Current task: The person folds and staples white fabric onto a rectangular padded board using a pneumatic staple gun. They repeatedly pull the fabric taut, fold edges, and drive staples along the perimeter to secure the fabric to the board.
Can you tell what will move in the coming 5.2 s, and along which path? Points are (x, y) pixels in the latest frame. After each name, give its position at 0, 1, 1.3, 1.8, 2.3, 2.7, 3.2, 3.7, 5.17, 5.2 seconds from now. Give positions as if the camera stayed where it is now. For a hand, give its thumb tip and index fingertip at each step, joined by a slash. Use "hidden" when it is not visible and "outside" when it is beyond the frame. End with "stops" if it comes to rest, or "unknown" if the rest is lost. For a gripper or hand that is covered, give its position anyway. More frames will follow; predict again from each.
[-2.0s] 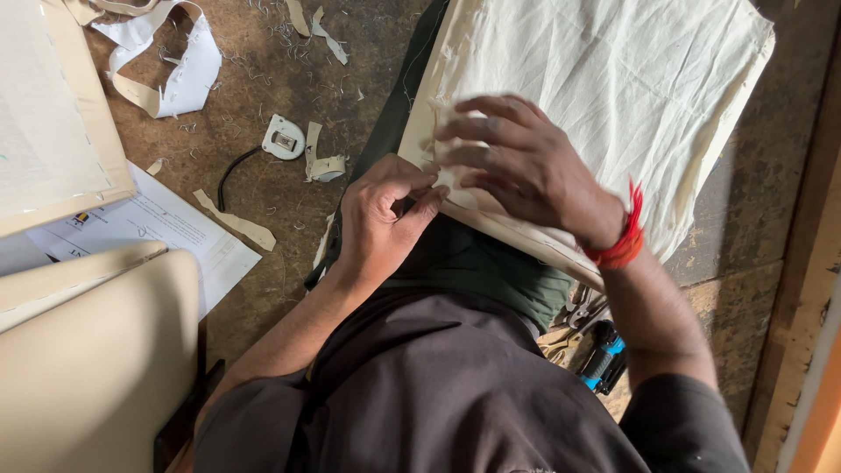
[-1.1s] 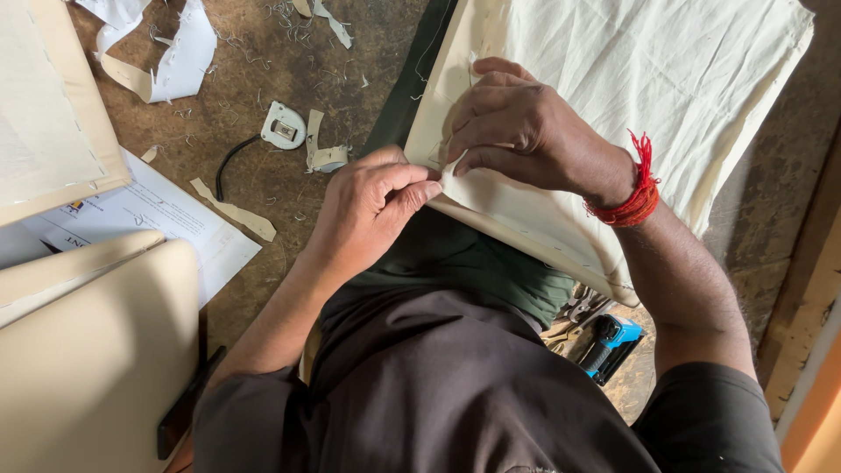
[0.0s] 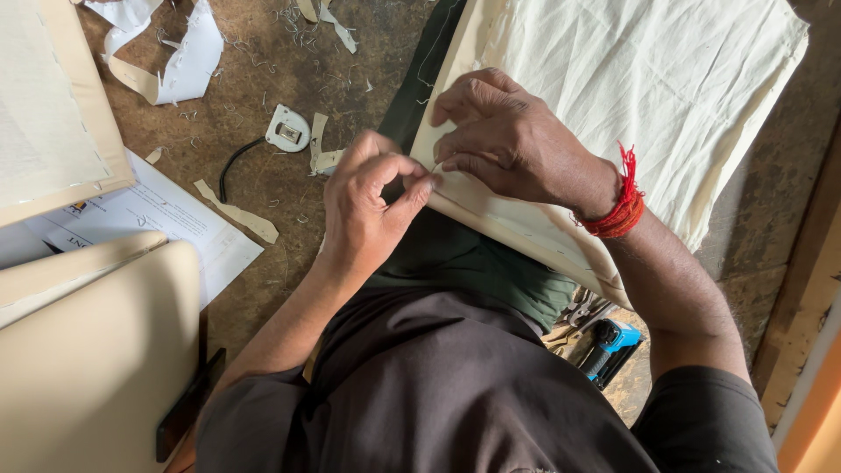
beige padded board: (611, 118) (622, 125) (607, 145) (601, 168) (605, 157) (606, 147) (589, 129) (583, 129) (566, 167) (566, 167)
white fabric sheet: (628, 105) (649, 120) (614, 140) (607, 170) (612, 152) (613, 142) (603, 123) (602, 124) (551, 154) (551, 154)
blue pneumatic staple gun: (610, 349) (610, 349) (610, 349) (676, 384) (656, 374) (804, 393) (508, 227) (496, 219) (569, 235) (568, 235)
left hand: (436, 180)/(416, 177) (438, 177)/(441, 160) (461, 180)/(465, 174) (468, 184)/(469, 178) (456, 185)/(453, 181) (457, 187)/(454, 182) (448, 187)/(447, 174) (449, 186)/(449, 176) (464, 207)/(467, 173) (462, 207)/(467, 173)
right hand: (448, 169)/(442, 155) (452, 165)/(453, 142) (787, 244)/(801, 242) (625, 350)/(669, 354) (627, 365)/(662, 356) (767, 404)/(781, 388) (533, 265)/(530, 226) (529, 257)/(525, 218) (602, 246)/(539, 211) (604, 245)/(539, 212)

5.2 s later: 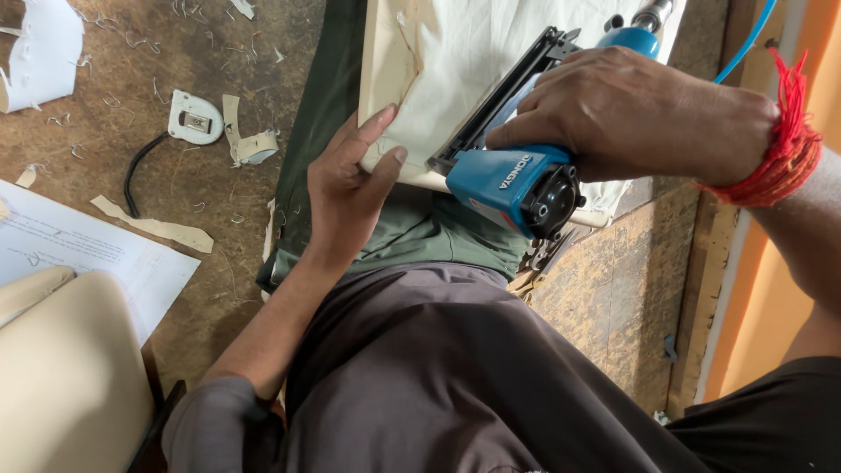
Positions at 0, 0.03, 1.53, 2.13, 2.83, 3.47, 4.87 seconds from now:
beige padded board: (506, 72) (506, 72) (493, 74) (461, 61) (522, 76) (565, 88) (588, 61)
white fabric sheet: (486, 59) (486, 59) (461, 62) (448, 54) (526, 79) (573, 86) (587, 61)
blue pneumatic staple gun: (526, 164) (525, 164) (499, 161) (472, 159) (752, 214) (649, 173) (625, 197)
left hand: (397, 149)/(391, 106) (396, 150)/(390, 106) (384, 153)/(393, 116) (382, 149)/(384, 111) (374, 153)/(378, 114) (511, 278)/(545, 229) outside
right hand: (560, 162)/(485, 136) (562, 159)/(484, 137) (541, 151)/(493, 143) (525, 132)/(515, 122) (758, 264)/(774, 201) (626, 194)/(670, 167) (821, 43)/(762, 56)

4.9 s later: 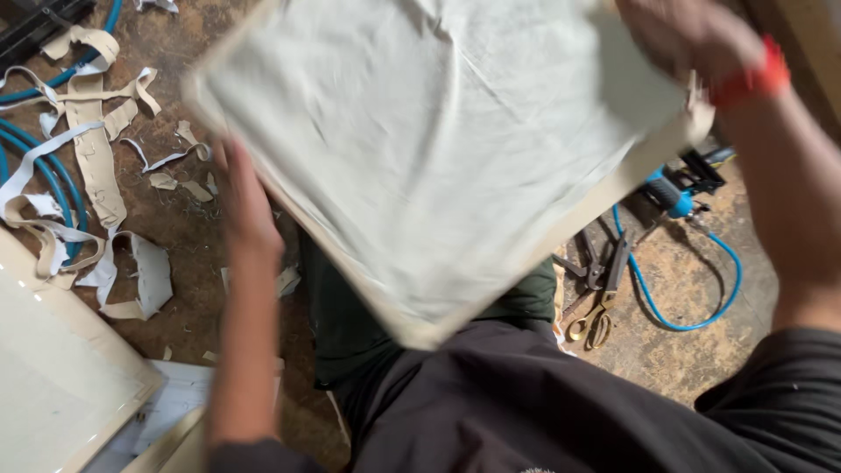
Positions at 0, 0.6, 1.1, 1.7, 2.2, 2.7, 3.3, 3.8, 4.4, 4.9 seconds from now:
beige padded board: (447, 118) (376, 118) (399, 94) (407, 75) (393, 119) (393, 101) (398, 104) (394, 94) (398, 99) (425, 106)
white fabric sheet: (447, 118) (382, 118) (399, 94) (407, 75) (393, 119) (393, 101) (396, 99) (386, 89) (404, 94) (427, 101)
right hand: outside/(614, 16) (375, 284)/(348, 265) (552, 239)/(571, 217) (566, 206)/(565, 194) (521, 210)/(532, 193) (474, 207)/(470, 194) (416, 201)/(412, 186) (407, 202)/(406, 192) (428, 201)/(428, 186) (474, 222)/(480, 208)

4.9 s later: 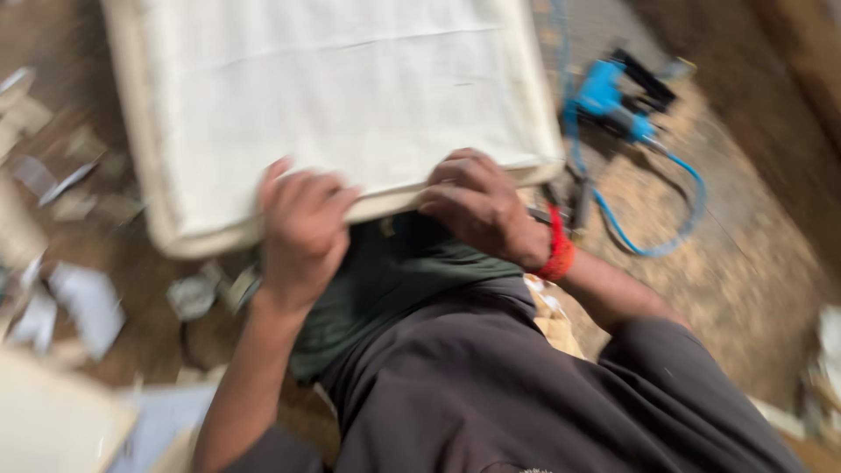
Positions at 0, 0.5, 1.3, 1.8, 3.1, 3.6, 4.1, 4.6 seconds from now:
beige padded board: (342, 85) (361, 42) (373, 40) (387, 38) (382, 32) (366, 39) stops
white fabric sheet: (342, 79) (356, 39) (368, 37) (382, 35) (371, 26) (354, 33) stops
left hand: (336, 210)/(355, 190) (494, 193)/(497, 160) (534, 160)/(542, 151) (539, 165)/(546, 154) (513, 163)/(522, 157) (513, 167)/(521, 155) (513, 167)/(521, 162) (514, 166)/(531, 150)
right hand: (428, 205)/(428, 190) (563, 159)/(564, 148) (541, 166)/(553, 154) (537, 170)/(556, 150) (529, 163)/(556, 128) (516, 172)/(531, 153) (525, 162)/(534, 152) (522, 155)/(542, 156)

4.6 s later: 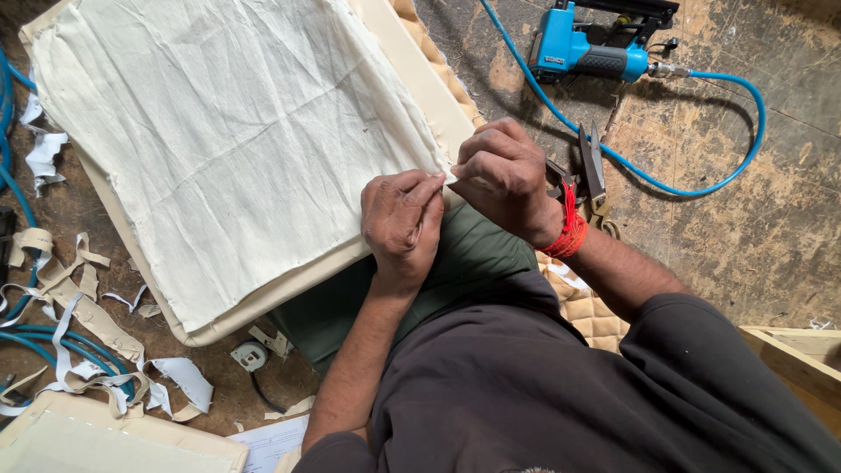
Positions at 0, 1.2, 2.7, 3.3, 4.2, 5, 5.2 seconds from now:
beige padded board: (250, 138) (244, 140) (238, 133) (236, 136) (239, 135) (267, 132) (256, 131)
right hand: (452, 171)/(464, 171) (455, 173)/(457, 164) (451, 166)/(447, 158) (443, 166)/(459, 162) (458, 155)/(459, 112) (479, 148)/(480, 112) (474, 162)/(454, 136)

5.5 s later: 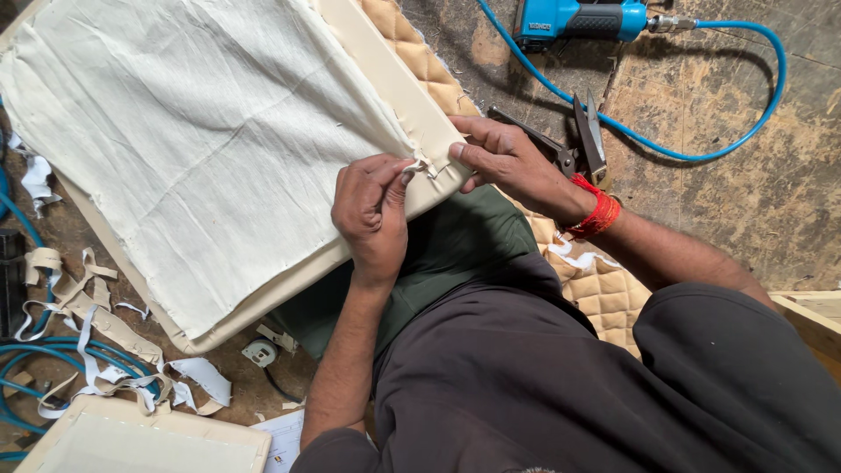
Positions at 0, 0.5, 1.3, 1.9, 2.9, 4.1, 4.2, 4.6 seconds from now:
beige padded board: (230, 138) (231, 121) (219, 140) (226, 158) (213, 151) (233, 136) (247, 127) (243, 117)
white fabric sheet: (210, 138) (209, 120) (206, 141) (215, 159) (199, 157) (223, 137) (239, 125) (237, 118)
left hand: (411, 170)/(408, 160) (417, 172)/(414, 162) (415, 187)/(421, 164) (429, 182)/(425, 171) (371, 238)/(342, 217) (185, 298)/(184, 311) (190, 291)/(187, 305) (199, 294)/(184, 300)
right hand: (456, 148)/(436, 122) (418, 164)/(424, 95) (445, 130)/(423, 140) (431, 142)/(405, 129) (406, 145)/(386, 128) (436, 128)/(419, 108) (446, 125)/(432, 108) (464, 149)/(445, 111)

